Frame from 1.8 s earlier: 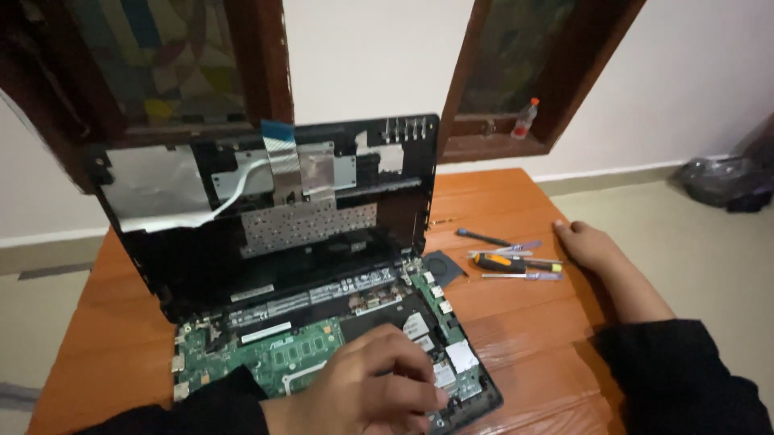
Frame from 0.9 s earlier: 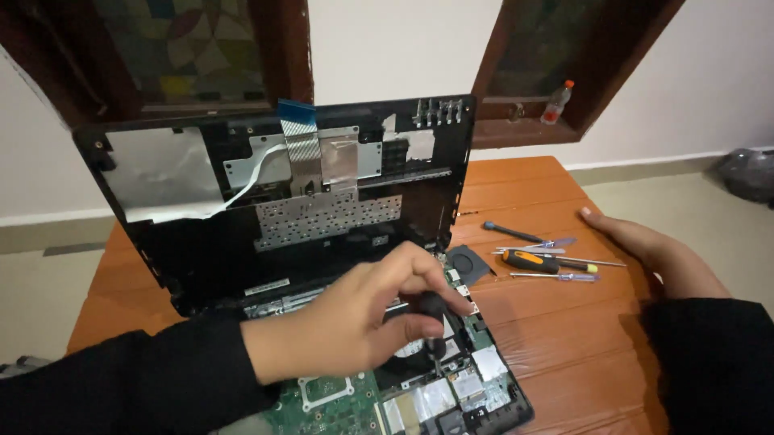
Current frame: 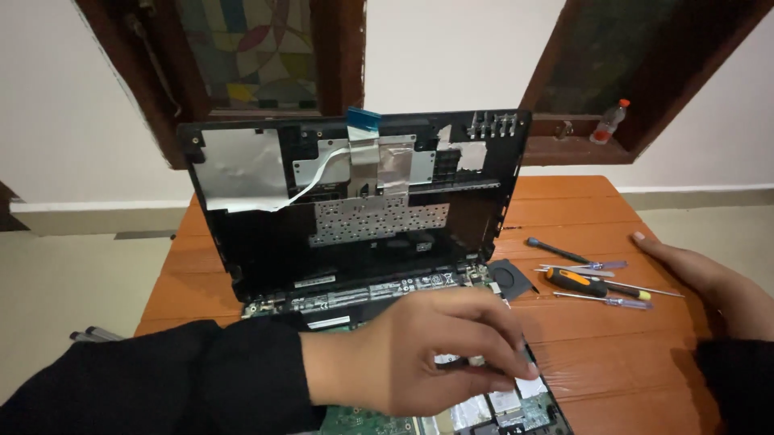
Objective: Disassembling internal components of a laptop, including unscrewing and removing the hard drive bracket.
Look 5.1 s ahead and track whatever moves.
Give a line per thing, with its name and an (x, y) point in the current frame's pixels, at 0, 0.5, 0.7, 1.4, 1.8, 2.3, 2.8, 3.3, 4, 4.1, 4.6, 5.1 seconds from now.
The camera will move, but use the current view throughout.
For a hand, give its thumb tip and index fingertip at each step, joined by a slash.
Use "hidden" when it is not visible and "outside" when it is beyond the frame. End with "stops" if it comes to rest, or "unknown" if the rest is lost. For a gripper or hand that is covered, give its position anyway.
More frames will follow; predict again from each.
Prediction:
black-handled screwdriver: (485, 344) (489, 349) (495, 340) (508, 359) (521, 343) (514, 351) (510, 367) (511, 372) (535, 368) (537, 365) (531, 364) (493, 411)
left hand: (512, 387)/(527, 379) (510, 368)/(518, 350) (500, 353)/(524, 321) (481, 353)/(513, 297) (411, 370)/(428, 344) (428, 414)/(434, 360) (430, 412)/(463, 357) (433, 411)/(451, 367) (387, 412)/(418, 384) (381, 417)/(392, 392) (371, 354)/(356, 347) (368, 345)/(358, 340)
right hand: (631, 229)/(622, 272) (631, 233)/(622, 274) (633, 232)/(621, 263) (497, 380)/(491, 361) (506, 387)/(551, 307) (528, 360)/(545, 324) (525, 380)/(549, 346) (546, 367)/(526, 354) (535, 376)/(539, 348) (535, 365)/(536, 343) (531, 370)/(545, 352) (476, 410)/(459, 392)

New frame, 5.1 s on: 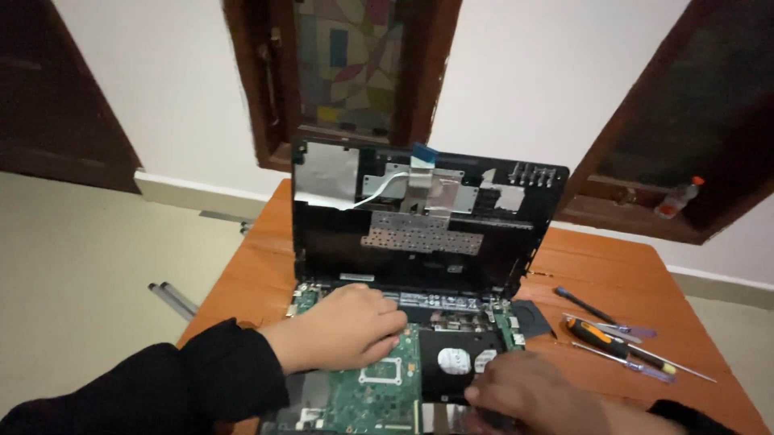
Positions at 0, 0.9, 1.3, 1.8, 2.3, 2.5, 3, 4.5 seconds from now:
black-handled screwdriver: (493, 417) (513, 339) (500, 354) (503, 365) (500, 356) (503, 359) (503, 366) (515, 374)
left hand: (397, 339)/(389, 334) (410, 356)/(425, 326) (413, 393)/(402, 382) (411, 371)/(401, 364) (404, 374)/(410, 374) (388, 375)/(404, 381) (382, 355)/(406, 362) (408, 390)/(425, 355)
right hand: (479, 414)/(467, 392) (501, 350)/(515, 317) (501, 359)/(500, 333) (497, 384)/(509, 356) (503, 370)/(513, 341) (492, 376)/(519, 344) (488, 381)/(510, 349) (513, 379)/(506, 354)

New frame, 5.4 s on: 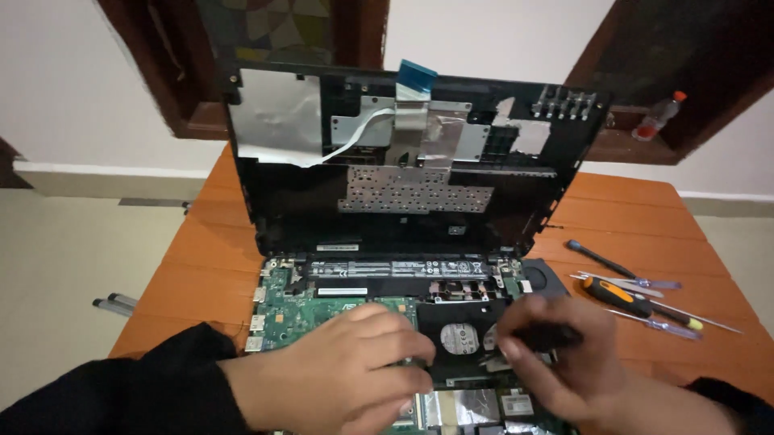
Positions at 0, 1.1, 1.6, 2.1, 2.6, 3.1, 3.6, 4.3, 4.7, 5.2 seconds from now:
black-handled screwdriver: (535, 340) (545, 272) (484, 283) (460, 276) (475, 275) stops
left hand: (408, 396)/(422, 388) (415, 402)/(447, 328) (409, 407)/(410, 387) (400, 371)/(373, 367) (370, 352)/(390, 346) (386, 354)/(402, 346) (371, 334)/(395, 341) (356, 351)/(389, 346) (354, 394)/(358, 383) (369, 385)/(356, 388)
right hand: (514, 351)/(542, 313) (516, 292)/(538, 239) (495, 303)/(485, 263) (485, 298)/(472, 281) (445, 404)/(455, 391) (445, 401)/(434, 378) stops

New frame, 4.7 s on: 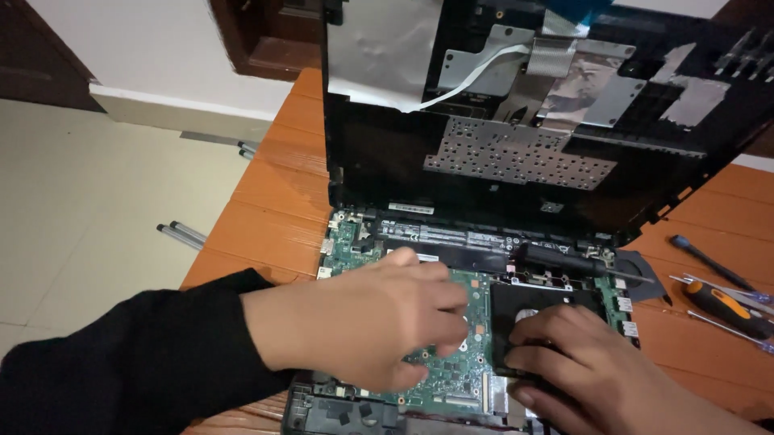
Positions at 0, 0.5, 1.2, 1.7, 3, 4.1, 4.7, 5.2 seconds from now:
left hand: (426, 367)/(431, 356) (441, 360)/(426, 360) (444, 342)/(434, 356) (461, 374)/(460, 380) (453, 389)/(503, 373) (458, 388)/(477, 368) (458, 391)/(477, 371) (457, 404)/(470, 377)
right hand: (514, 391)/(502, 364) (513, 389)/(504, 362) (515, 388)/(502, 361) (514, 387)/(501, 360) (520, 416)/(509, 375) outside/(509, 390) outside/(506, 400) (512, 428)/(503, 400)

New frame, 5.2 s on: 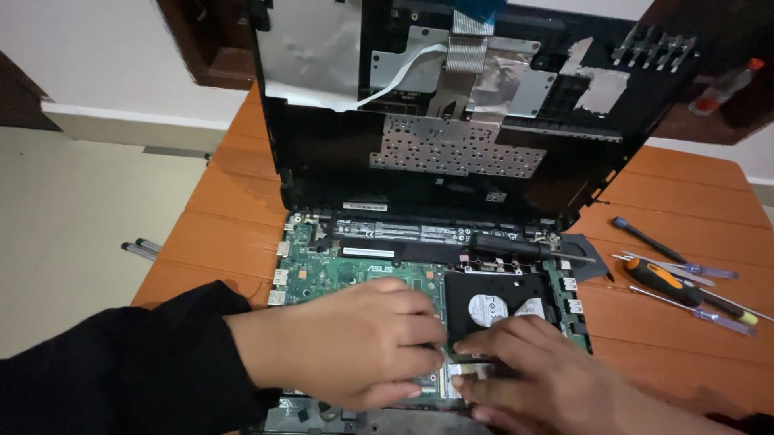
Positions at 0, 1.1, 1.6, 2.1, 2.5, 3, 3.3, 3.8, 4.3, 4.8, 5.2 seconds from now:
black-handled screwdriver: (513, 248) (513, 248) (513, 248) (513, 248) (513, 248) (513, 248) (513, 248) (495, 242) (569, 294) (581, 299) (573, 306)
left hand: (415, 394)/(428, 367) (376, 272)/(390, 264) (372, 271)/(382, 270) (372, 282)/(385, 280) (378, 289)/(388, 289) (383, 289)/(387, 290) (384, 288)/(388, 290) (393, 317)/(412, 310) (401, 299)/(398, 286) (396, 298)/(386, 287) (417, 377)/(445, 328)
right hand: (470, 413)/(461, 387) (460, 391)/(437, 329) (485, 367)/(466, 350) (501, 347)/(501, 328) (535, 325)/(514, 318) (532, 326)/(524, 337) (546, 311)/(516, 317) (514, 288)/(506, 252) (573, 294)/(556, 255) (568, 328)/(598, 257) (562, 334)/(566, 274)

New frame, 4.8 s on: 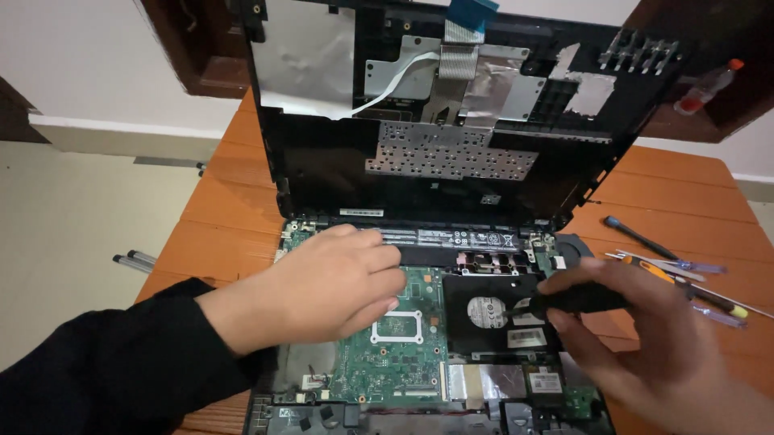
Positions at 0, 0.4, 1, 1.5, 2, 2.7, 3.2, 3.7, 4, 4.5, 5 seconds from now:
black-handled screwdriver: (574, 300) (567, 307) (572, 303) (577, 299) (651, 303) (566, 283) (547, 316) (540, 314) hidden hidden hidden
black plastic hard drive cover: (496, 314) (496, 314) (496, 314) (496, 314) (496, 314) (496, 314) (481, 300) (454, 303) (453, 301) (460, 289) (455, 303)
left hand: (392, 304)/(382, 293) (415, 383)/(442, 332) (420, 367)/(452, 320) (420, 398)/(434, 352) (419, 399)/(446, 350) (419, 390)/(442, 351) (423, 385)/(484, 344) (421, 364)/(454, 330) (418, 359)/(450, 332) (414, 355)/(447, 329) (413, 353)/(446, 329)
right hand: (563, 328)/(589, 258) (557, 335)/(559, 275) (552, 322)/(544, 299) (561, 332)/(582, 260) (624, 301)/(612, 274) (566, 304)/(528, 252) (539, 343)/(499, 276) (558, 324)/(498, 280) (563, 329)/(487, 305) (552, 337)/(480, 312) (541, 331)/(478, 294)

